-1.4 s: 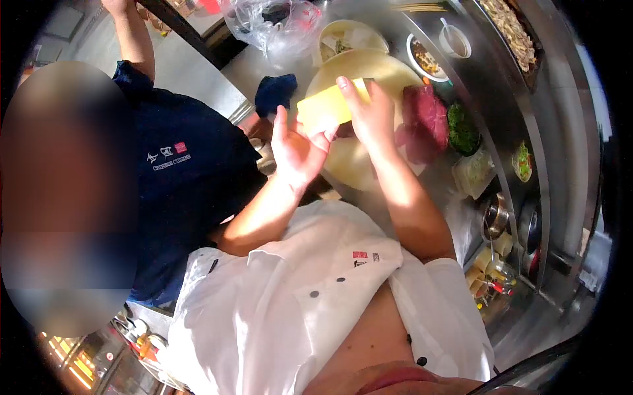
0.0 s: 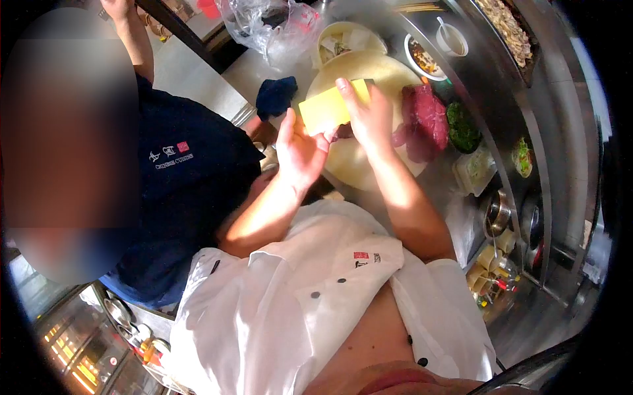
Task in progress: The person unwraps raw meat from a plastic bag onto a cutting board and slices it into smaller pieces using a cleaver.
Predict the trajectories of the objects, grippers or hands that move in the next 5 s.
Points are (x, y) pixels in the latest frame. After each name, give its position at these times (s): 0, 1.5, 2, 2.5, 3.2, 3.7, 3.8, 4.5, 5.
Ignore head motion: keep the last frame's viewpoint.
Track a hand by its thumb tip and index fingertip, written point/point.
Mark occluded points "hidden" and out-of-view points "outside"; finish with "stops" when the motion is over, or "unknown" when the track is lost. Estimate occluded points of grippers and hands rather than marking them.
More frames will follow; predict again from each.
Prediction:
yellow rectangular block: (333, 107) (454, 87) (455, 30) hidden hidden hidden hidden (426, 20) (426, 20)
tapered strip of raw meat: (344, 131) (344, 131) (344, 131) (344, 131) (349, 122) (335, 126) (336, 123) (339, 140) (326, 144)
left hand: (289, 109)/(316, 97) (409, 72)/(404, 72) (424, 15)/(416, 16) (411, 35)/(404, 34) (344, 141)/(332, 124) (337, 141)/(322, 126) (337, 139)/(324, 124) (345, 140)/(329, 135) (327, 139)/(315, 139)
right hand: (339, 83)/(345, 87) (414, 169)/(408, 170) (406, 194)/(398, 200) (403, 185)/(395, 190) (378, 184)/(374, 183) (372, 194)/(369, 194) (371, 191)/(368, 193) stops

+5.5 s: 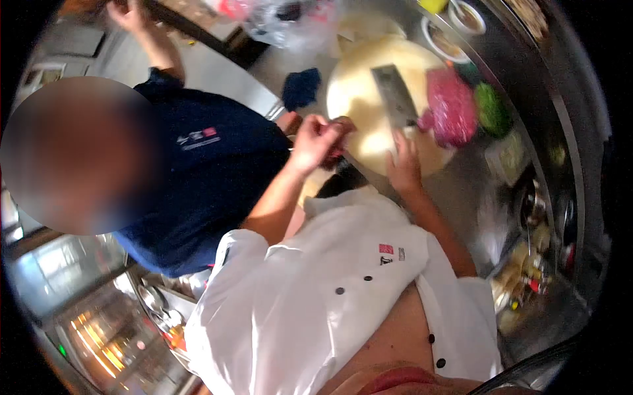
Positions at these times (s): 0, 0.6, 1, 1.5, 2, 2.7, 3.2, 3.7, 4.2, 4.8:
cleaver with wooden handle: (396, 100) (396, 100) (396, 100) (396, 100) (396, 100) (396, 100) (396, 100) (396, 100) (398, 98) (417, 144)
tapered strip of raw meat: (337, 139) (401, 117) (396, 110) (371, 120) (380, 117) (372, 119) (369, 120) (378, 119) (341, 130) (383, 116)
left hand: (339, 129)/(329, 127) (395, 112)/(388, 94) (407, 110)/(395, 93) (354, 133)/(346, 124) (376, 123)/(385, 109) (321, 148)/(321, 134) (361, 136)/(347, 121) (371, 133)/(362, 120) (343, 141)/(336, 134) (377, 131)/(364, 119)
right hand: (390, 151)/(398, 132) (430, 127)/(396, 123) (430, 119)/(400, 112) (411, 124)/(413, 119) (402, 119)/(393, 105) (408, 152)/(406, 143) (394, 168)/(393, 161) (393, 146)/(395, 128) (394, 143)/(400, 118) (419, 182)/(424, 179)

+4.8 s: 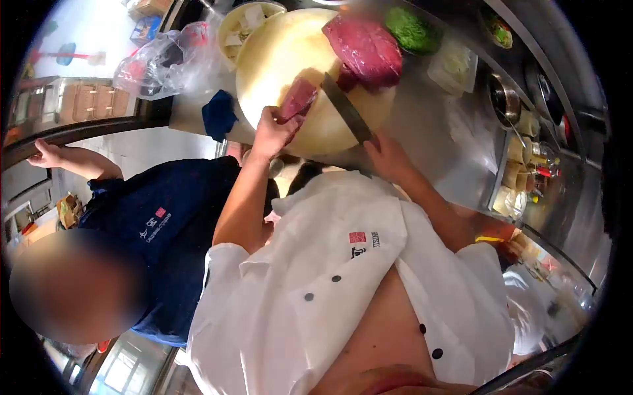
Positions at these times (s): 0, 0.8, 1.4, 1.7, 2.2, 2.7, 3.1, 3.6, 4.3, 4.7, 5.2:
cleaver with wooden handle: (345, 108) (342, 102) (302, 97) (305, 99) (295, 93) (313, 113) (346, 127) (413, 116) (370, 115) (325, 92) (297, 80)
tapered strip of raw meat: (297, 102) (302, 100) (301, 101) (302, 102) (299, 104) (294, 120) stops
small cut chunk of raw meat: hidden hidden hidden hidden hidden (326, 110) (358, 115) (361, 120) (273, 115) (226, 115) (277, 115)
left hand: (298, 119)/(282, 114) (292, 121)/(289, 111) (298, 115)/(300, 102) (298, 117)/(300, 103) (298, 116)/(300, 103) (288, 112)/(283, 102) (290, 79)/(285, 78) (360, 118)/(346, 111) (282, 126)/(263, 105) (221, 108)/(225, 101) (273, 106)/(276, 105)
right hand: (366, 144)/(371, 137) (365, 135)/(371, 132) (338, 133)/(345, 130) (339, 136)/(346, 133) (329, 131)/(335, 130) (344, 145)/(348, 145) (381, 163)/(384, 155) (425, 160)/(426, 159) (396, 149)/(400, 149) (363, 125)/(366, 112) (326, 110)/(326, 89)

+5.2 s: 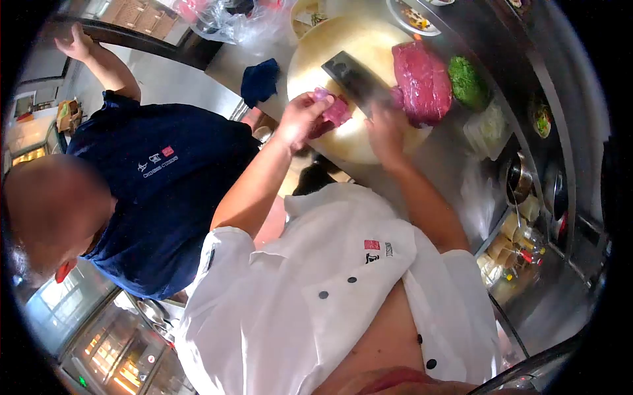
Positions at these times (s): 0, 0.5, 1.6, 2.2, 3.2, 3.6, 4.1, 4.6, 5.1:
small cut chunk of raw meat: (332, 108) (301, 96) (378, 112) (368, 113) (333, 94) (331, 96) (323, 102) (322, 99) (320, 92)
left hand: (330, 97)/(331, 97) (284, 84)/(296, 82) (377, 110)/(373, 90) (365, 116)/(362, 106) (334, 96)/(331, 87) (332, 102)/(330, 90) (327, 104)/(329, 92) (323, 98)/(326, 89) (323, 95)/(325, 83)
right hand: (367, 122)/(375, 102) (370, 127)/(373, 108) (411, 100)/(364, 80) (409, 101)/(368, 91) (344, 123)/(354, 102) (355, 112)/(351, 98) (369, 115)/(350, 112) (375, 105)/(357, 108) (335, 83)/(333, 73)

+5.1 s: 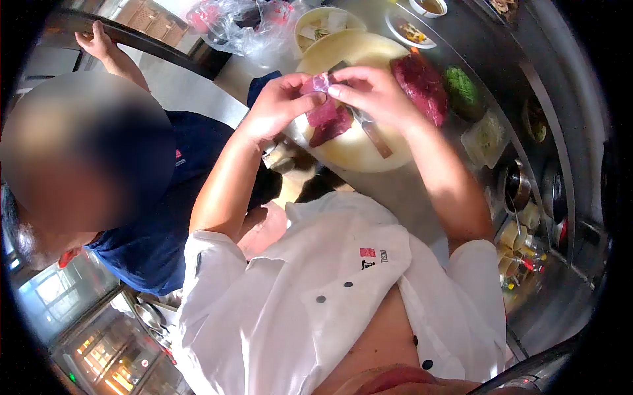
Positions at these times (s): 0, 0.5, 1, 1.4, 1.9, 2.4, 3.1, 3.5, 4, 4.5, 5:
cleaver with wooden handle: (351, 97) (351, 97) (351, 97) (351, 97) (351, 97) (356, 85) (382, 102) (410, 143) (377, 131) (345, 119) (340, 124)
small cut chunk of raw meat: (319, 98) (307, 89) (289, 110) (294, 97) (298, 87) (313, 99) (324, 109) (374, 94) stops
left hand: (322, 100)/(324, 91) (302, 87)/(306, 80) (269, 101)/(287, 87) (276, 95)/(294, 85) (286, 82)/(297, 75) (311, 93)/(311, 90) (329, 104)/(326, 102) (351, 87)/(343, 82) (336, 131)/(341, 121) (318, 129)/(327, 119) (317, 136)/(321, 124)
right hand: (332, 90)/(332, 82) (352, 149)/(354, 149) (313, 154)/(309, 104) (310, 161)/(304, 111) (357, 151)/(353, 142) (371, 126)/(373, 104) (389, 145)/(392, 145) (410, 183)/(412, 185) (391, 170)/(396, 168) (363, 163)/(370, 165) (354, 165)/(360, 166)

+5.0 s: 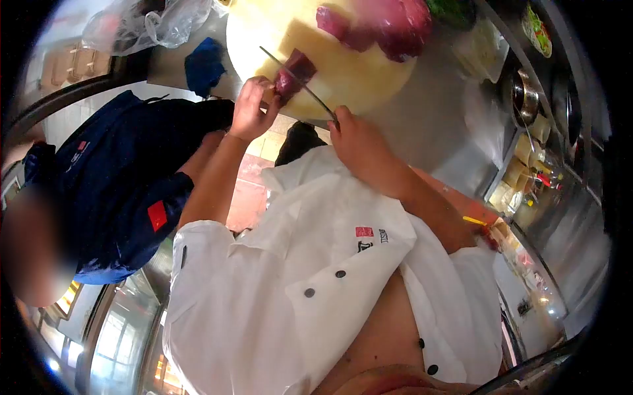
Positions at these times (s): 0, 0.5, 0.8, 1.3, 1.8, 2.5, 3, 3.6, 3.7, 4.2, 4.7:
cleaver with wooden handle: (295, 80) (291, 77) (289, 77) (284, 80) (282, 80) (268, 70) (265, 66) (390, 111) (406, 110) (428, 117) (439, 92)
tapered strip of raw meat: (293, 77) (292, 76) (292, 78) (292, 78) (293, 76) (293, 74) (285, 68) (288, 67) (302, 67) (329, 17) (336, 12)
small cut chunk of raw meat: (333, 22) (333, 22) (333, 22) (333, 22) (333, 22) (333, 22) (333, 22) (333, 22) (333, 22) (342, 21) (352, 20)
left hand: (275, 97)/(275, 83) (276, 102)/(271, 92) (276, 104)/(270, 96) (280, 108)/(270, 95) (284, 102)/(276, 89) (287, 95)/(279, 84) (287, 94)/(277, 87) (299, 66)/(274, 62) (321, 68)/(294, 58) (355, 26)/(328, 11) (361, 26)/(343, 5)
right hand: (331, 125)/(340, 122) (330, 123)/(339, 122) (326, 124)/(335, 122) (325, 122)/(334, 117) (325, 122)/(334, 118) (311, 107)/(318, 100) (308, 102)/(316, 98) (410, 161)/(413, 158) (416, 158)/(420, 157) (421, 161)/(424, 162) (434, 138)/(435, 138)

